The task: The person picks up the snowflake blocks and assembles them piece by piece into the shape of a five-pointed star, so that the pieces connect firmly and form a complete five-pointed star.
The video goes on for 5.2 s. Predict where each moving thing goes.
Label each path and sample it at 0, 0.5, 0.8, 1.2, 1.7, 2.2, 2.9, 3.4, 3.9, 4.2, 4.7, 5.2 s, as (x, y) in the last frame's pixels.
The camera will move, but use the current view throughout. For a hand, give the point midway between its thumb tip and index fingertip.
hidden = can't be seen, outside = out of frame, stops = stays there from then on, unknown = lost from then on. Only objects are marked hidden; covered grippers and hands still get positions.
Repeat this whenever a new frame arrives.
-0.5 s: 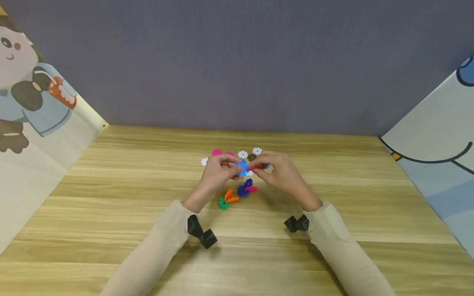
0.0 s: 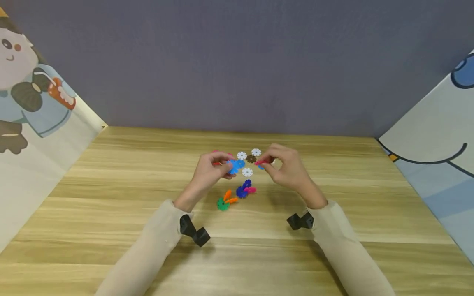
light blue snowflake block: (232, 168) (239, 172) (239, 171) (241, 172) (239, 170) (240, 170) (240, 173) (239, 175) (243, 170) (243, 166) (241, 170) (241, 170)
pink snowflake block: (260, 164) (250, 167) (251, 166) (250, 167) (251, 167) (252, 164) (246, 167) (244, 169) (249, 163) (252, 160) (247, 164) (247, 164)
left hand: (235, 163) (243, 166) (242, 166) (243, 167) (241, 166) (242, 166) (242, 166) (241, 169) (245, 164) (246, 166) stops
right hand: (261, 164) (252, 169) (252, 168) (250, 167) (251, 164) (254, 162) (249, 166) (247, 169) (254, 163) (255, 161) (251, 165) (251, 164)

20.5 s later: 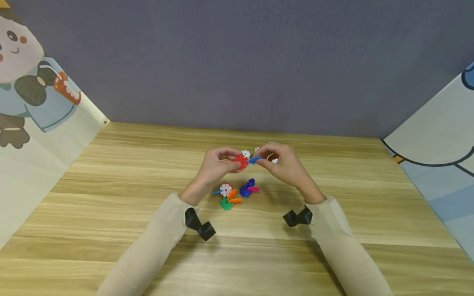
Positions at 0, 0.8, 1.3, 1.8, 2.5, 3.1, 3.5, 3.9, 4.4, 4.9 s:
light blue snowflake block: (254, 160) (254, 160) (250, 162) (250, 161) (241, 150) (238, 148) (240, 149) (241, 150) (243, 151) (246, 148)
right hand: (258, 161) (257, 161) (252, 162) (253, 161) (267, 150) (274, 150) (275, 156) (277, 160) (275, 160) (273, 156)

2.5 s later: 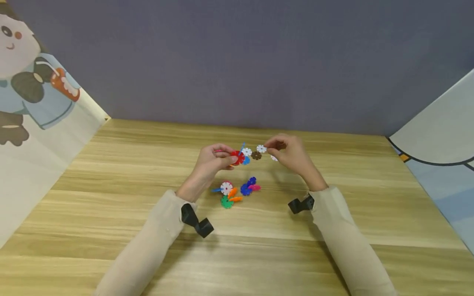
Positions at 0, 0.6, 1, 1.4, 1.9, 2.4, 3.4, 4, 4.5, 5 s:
red snowflake block: (237, 158) (238, 157) (239, 158) (240, 158) (240, 160) (243, 158) (248, 160) stops
light blue snowflake block: (242, 149) (239, 147) (241, 148) (242, 148) (244, 150) (247, 147) (254, 149) stops
white snowflake block: (275, 157) (275, 157) (275, 156) (276, 156) (275, 158) (271, 154) (265, 153) (264, 154) (261, 155) (259, 152)
left hand: (238, 156) (237, 156) (239, 156) (240, 157) (241, 159) (243, 155) (249, 157) stops
right hand: (269, 149) (276, 148) (277, 154) (279, 158) (277, 158) (275, 155) (266, 158) (264, 158) (261, 160) (257, 157)

